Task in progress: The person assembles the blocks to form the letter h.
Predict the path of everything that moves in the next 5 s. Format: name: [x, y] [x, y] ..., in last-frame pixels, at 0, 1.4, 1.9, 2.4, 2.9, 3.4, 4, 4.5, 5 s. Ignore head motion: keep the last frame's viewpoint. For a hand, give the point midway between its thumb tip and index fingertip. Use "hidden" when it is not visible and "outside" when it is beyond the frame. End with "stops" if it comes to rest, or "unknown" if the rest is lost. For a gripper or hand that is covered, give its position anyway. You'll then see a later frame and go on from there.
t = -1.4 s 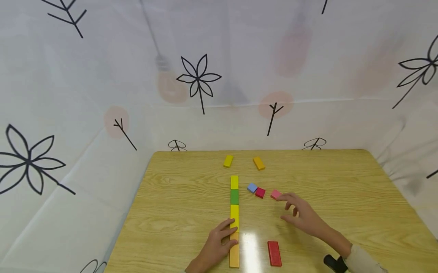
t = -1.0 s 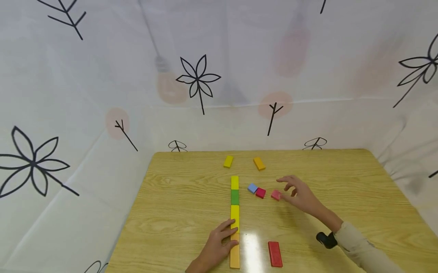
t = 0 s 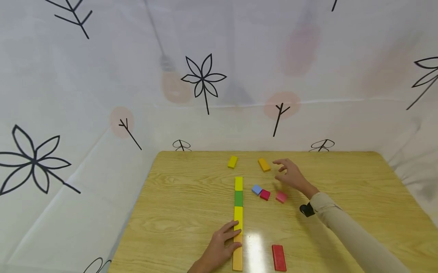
orange rectangular block: [264, 165] [265, 167] [269, 167] [271, 172] [274, 182] [276, 197] [276, 215] [276, 228] [276, 233]
right hand: [281, 170] [272, 168] [276, 169] [279, 174] [281, 185] [283, 200] [284, 218] [284, 232] [283, 237]

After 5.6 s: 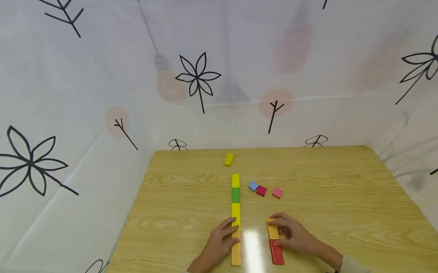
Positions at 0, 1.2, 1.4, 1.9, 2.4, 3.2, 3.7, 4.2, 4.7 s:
right hand: [277, 233] [279, 226] [278, 215] [271, 192] [262, 178] [253, 166] [246, 161] [239, 157] [236, 160]

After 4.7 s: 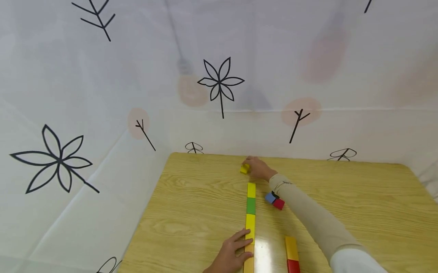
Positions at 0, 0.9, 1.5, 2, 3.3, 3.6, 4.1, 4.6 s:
yellow rectangular block: [245, 168] [254, 170] [263, 172] [271, 180] [271, 204] [270, 207] [269, 218] [267, 222]
right hand: [253, 169] [262, 171] [271, 175] [278, 182] [278, 205] [278, 210] [276, 220] [274, 225]

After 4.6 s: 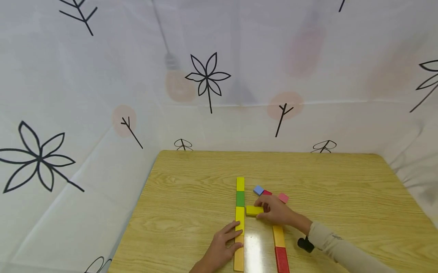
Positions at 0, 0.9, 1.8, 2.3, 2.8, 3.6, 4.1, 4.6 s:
pink square block: [283, 198] [283, 198] [283, 198] [283, 198] [283, 198] [279, 203] [275, 208] [268, 212]
right hand: [262, 214] [260, 215] [283, 199] [289, 200] [288, 200] [285, 206] [281, 210] [274, 215]

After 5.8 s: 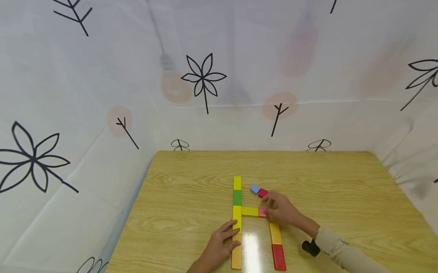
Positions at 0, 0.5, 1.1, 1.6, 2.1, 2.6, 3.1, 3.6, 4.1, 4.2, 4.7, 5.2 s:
dark red square block: [263, 193] [263, 193] [263, 193] [267, 194] [272, 196] [276, 201] [278, 207] [276, 211] [273, 213] stops
right hand: [269, 208] [271, 199] [268, 196] [272, 196] [277, 198] [282, 204] [284, 209] [281, 213] [278, 215] [278, 215] [277, 215] [277, 211]

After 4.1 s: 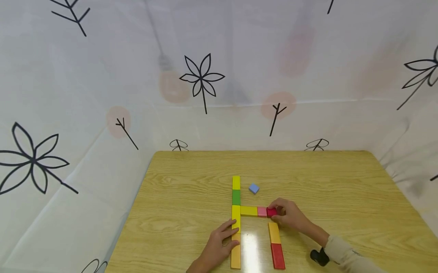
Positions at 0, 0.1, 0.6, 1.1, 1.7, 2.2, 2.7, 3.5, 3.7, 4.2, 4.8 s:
blue square block: [254, 188] [254, 188] [254, 188] [254, 188] [254, 188] [254, 188] [258, 188] [268, 195] [270, 198] [272, 208] [273, 214]
right hand: [277, 214] [276, 214] [276, 214] [276, 210] [269, 196] [260, 188] [263, 189] [275, 197] [276, 200] [278, 209] [278, 216]

